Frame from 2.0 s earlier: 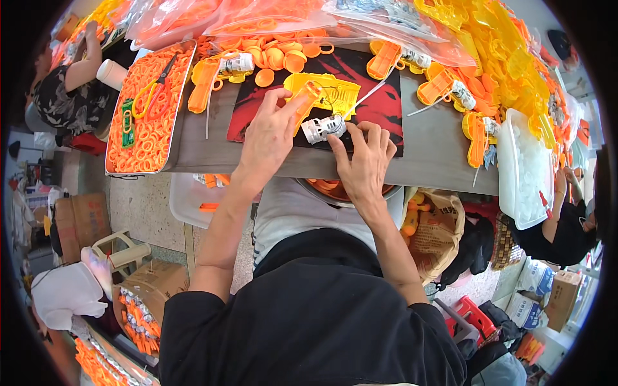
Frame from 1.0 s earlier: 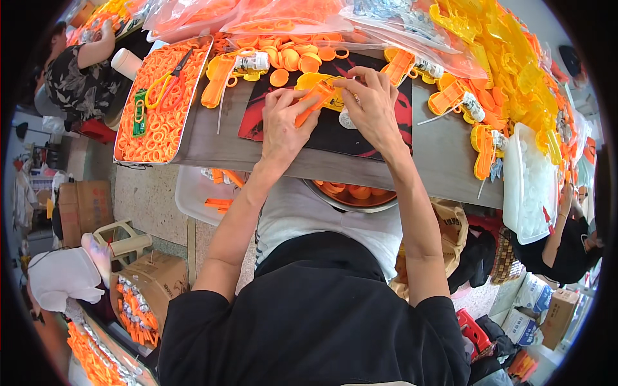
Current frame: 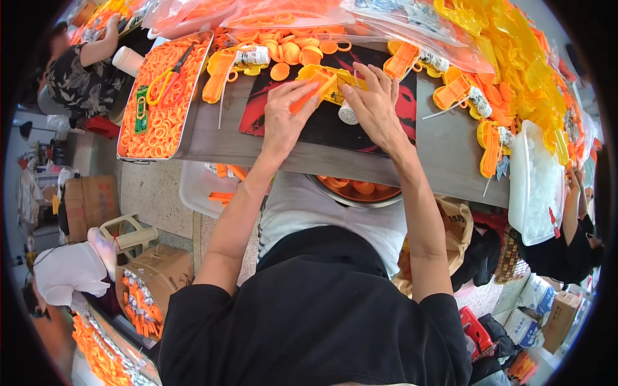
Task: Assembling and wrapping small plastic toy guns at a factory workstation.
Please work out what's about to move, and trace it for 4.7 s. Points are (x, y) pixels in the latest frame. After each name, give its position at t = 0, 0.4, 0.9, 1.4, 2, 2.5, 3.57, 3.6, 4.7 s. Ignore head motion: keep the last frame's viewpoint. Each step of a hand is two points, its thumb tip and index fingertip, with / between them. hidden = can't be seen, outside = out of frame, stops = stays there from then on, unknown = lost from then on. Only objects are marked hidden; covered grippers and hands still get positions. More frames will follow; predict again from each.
yellow toy gun shell half: (328, 82) (328, 85) (329, 85) (336, 90) (340, 95) (345, 98) (344, 91) (344, 91) (350, 95)
orange battery holder grip: (309, 93) (310, 92) (313, 92) (315, 93) (323, 90) (303, 119) (308, 125) stops
white motor unit with tube: (349, 113) (349, 113) (349, 113) (351, 111) (361, 93) (336, 74) (348, 70) stops
left hand: (316, 100)/(314, 83) (312, 99)/(311, 84) (318, 103)/(316, 87) (333, 91)/(331, 82) (340, 101)/(337, 74) (338, 89)/(341, 66) (346, 86)/(343, 62) stops
right hand: (345, 93)/(344, 89) (345, 91)/(340, 83) (348, 88)/(340, 85) (353, 120)/(345, 98) (377, 78)/(368, 91) (372, 80)/(372, 69) (348, 97)/(346, 89) (347, 96)/(345, 89) (355, 113)/(366, 68)

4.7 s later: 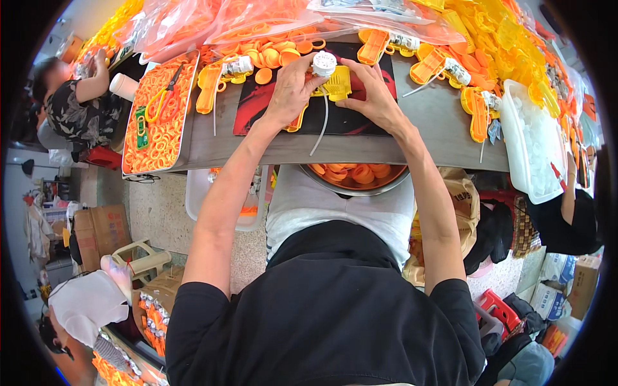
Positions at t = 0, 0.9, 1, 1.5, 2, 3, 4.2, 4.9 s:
yellow toy gun shell half: (330, 85) (334, 81) (334, 81) (334, 83) (319, 90) (317, 77) (327, 88) (327, 88)
orange battery holder grip: (295, 118) (301, 100) (301, 100) (294, 104) (297, 104) hidden hidden hidden
white motor unit with tube: (324, 65) (337, 67) (338, 68) (348, 71) (329, 81) (332, 83) (340, 86) (342, 85)
clear plastic bag of orange parts: (408, 22) (408, 22) (408, 22) (408, 22) (408, 22) (408, 22) (405, 33) (387, 25)
left hand: (324, 77)/(316, 56) (327, 77)/(340, 57) (329, 77)/(341, 57) (340, 77)/(346, 61) (308, 75)/(307, 72) (322, 98)/(330, 77) stops
right hand: (339, 102)/(341, 59) (338, 95)/(357, 53) (338, 94)/(357, 53) (340, 90)/(364, 54) (336, 106)/(338, 74) (332, 94)/(339, 72) (421, 34)/(424, 33) (417, 3)/(421, 4)

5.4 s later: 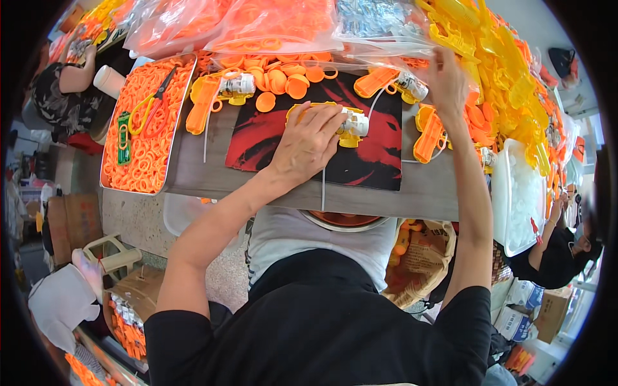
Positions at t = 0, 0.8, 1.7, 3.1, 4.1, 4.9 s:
yellow toy gun shell half: (333, 127) (332, 126) (336, 124) (324, 122) (324, 123) (318, 114)
orange battery holder grip: hidden hidden hidden (309, 153) (300, 145) hidden
white motor unit with tube: (353, 123) (365, 124) (361, 123) (346, 121) (343, 118) (336, 120)
orange ring trigger: hidden hidden hidden (330, 150) (320, 141) hidden
clear plastic bag of orange parts: (401, 56) (419, 63) stops
left hand: (334, 138)/(345, 115) (345, 138)/(353, 118) (344, 138)/(352, 116) (315, 126)/(310, 116) (321, 125)/(315, 110) (324, 142)/(325, 132)
right hand: (425, 61)/(429, 58) (322, 55)/(318, 43) (346, 61)/(344, 53) (328, 158)/(334, 146) (348, 139)/(352, 120) (338, 134)/(341, 115)

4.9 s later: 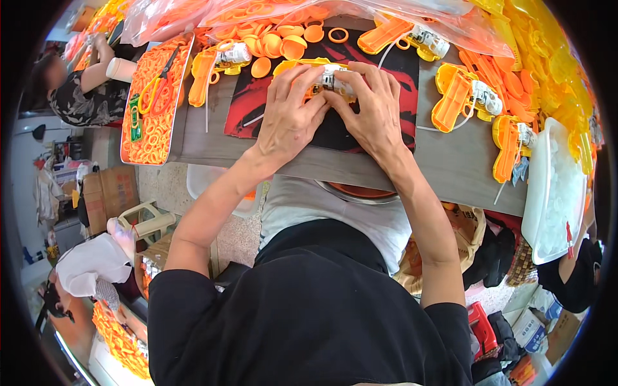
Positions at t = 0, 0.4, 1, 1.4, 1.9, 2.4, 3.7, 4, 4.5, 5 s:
yellow toy gun shell half: (311, 75) (308, 80) (255, 119) (216, 87) stops
white motor unit with tube: (336, 80) (328, 78) (270, 105) (235, 79) (240, 77) stops
yellow toy gun shell half: hidden hidden hidden hidden hidden (543, 30) (306, 71) (301, 69) (296, 74) (300, 83)
white motor unit with tube: hidden hidden hidden hidden hidden hidden hidden hidden (189, 177) (204, 193)
orange battery holder grip: hidden hidden hidden hidden hidden hidden hidden hidden (207, 168) (247, 194)
left hand: (323, 105)/(323, 93) (317, 93)/(323, 77) (268, 134)/(259, 104) (229, 103)/(221, 78) (348, 92)/(359, 81) (372, 106)/(385, 83) (227, 173)/(223, 170) (228, 143)/(226, 149) (185, 174)/(186, 169) (209, 204)/(197, 177)
right hand: (339, 95)/(338, 74) (334, 92)/(335, 72) (329, 107)/(320, 83) (319, 109)/(316, 93) (409, 84)/(428, 62) (534, 22)/(535, 18) (335, 80)/(335, 63) (326, 82)/(323, 72) (320, 85)/(316, 76) (241, 177)/(241, 172)

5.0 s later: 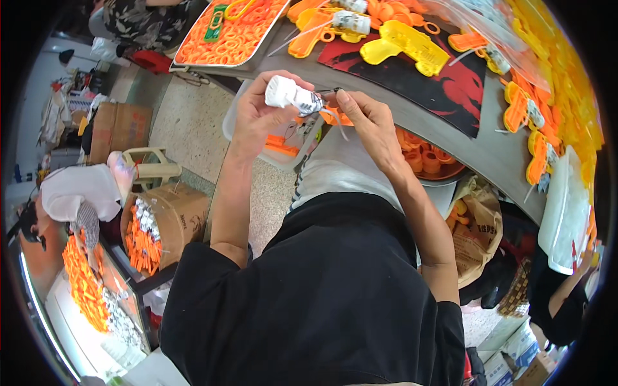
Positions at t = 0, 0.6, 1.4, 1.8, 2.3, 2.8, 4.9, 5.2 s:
yellow toy gun shell half: (408, 45) (408, 45) (419, 58) (426, 62) (442, 65) (425, 62) (441, 58) (441, 58)
white motor unit with tube: (293, 96) (376, 127) (451, 112) (440, 112) (445, 117) (421, 101) (437, 92) (429, 94)
orange battery holder grip: (336, 117) (422, 107) (500, 108) (499, 108) (500, 109) (493, 113) (413, 63) (407, 66)
left hand: (294, 109)/(291, 78) (349, 177)/(384, 163) (414, 56)/(416, 37) (415, 53)/(420, 41) (430, 66)/(445, 52) (415, 59)/(421, 42) (416, 71)/(418, 47) (403, 80)/(411, 64)
right hand: (337, 97)/(327, 100) (400, 97)/(379, 101) (439, 78)/(437, 77) (440, 80)/(443, 82) (444, 84)/(447, 89) (423, 75)/(438, 82) (444, 113)/(451, 91) (425, 106)/(448, 98)

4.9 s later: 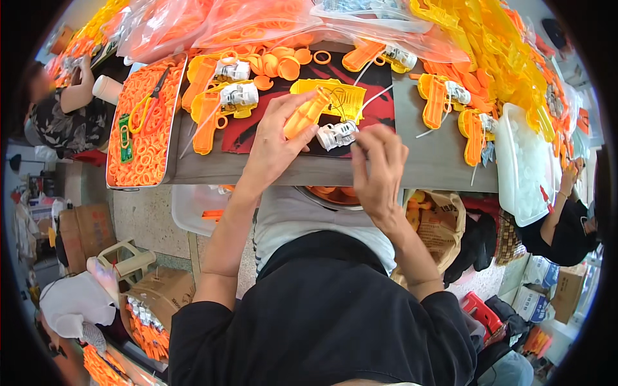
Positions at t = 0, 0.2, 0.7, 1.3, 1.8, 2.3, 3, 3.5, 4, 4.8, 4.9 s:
yellow toy gun shell half: (333, 97) (333, 97) (323, 96) (318, 96) (321, 95) (323, 99) (325, 95) (333, 99) (337, 104) (339, 111) (339, 112)
white motor unit with tube: (337, 135) (333, 134) (350, 114) (346, 120) (346, 120) (346, 120) (346, 120) (346, 120) (366, 103) (342, 83) (341, 85)
orange battery holder grip: (305, 115) (302, 116) (303, 115) (308, 108) (308, 107) (303, 108) (307, 103) (311, 106) (315, 108) (299, 121) (297, 125)
left hand: (310, 123)/(306, 93) (304, 132)/(306, 112) (309, 131)/(310, 114) (311, 126)/(314, 110) (309, 124)/(311, 110) (297, 118)/(301, 106) (311, 120)/(314, 106) (325, 101)/(328, 94) (331, 112)/(328, 105) (336, 100)/(340, 74) (333, 101)/(334, 75)
right hand: (352, 152)/(350, 130) (334, 146)/(355, 127) (359, 106)/(373, 96) (334, 98)/(331, 91) (343, 96)/(333, 85) (337, 96)/(331, 87) (337, 96)/(333, 96) (341, 107)/(340, 94) (361, 100)/(364, 84) (371, 88)/(375, 79) (366, 99)/(367, 87)

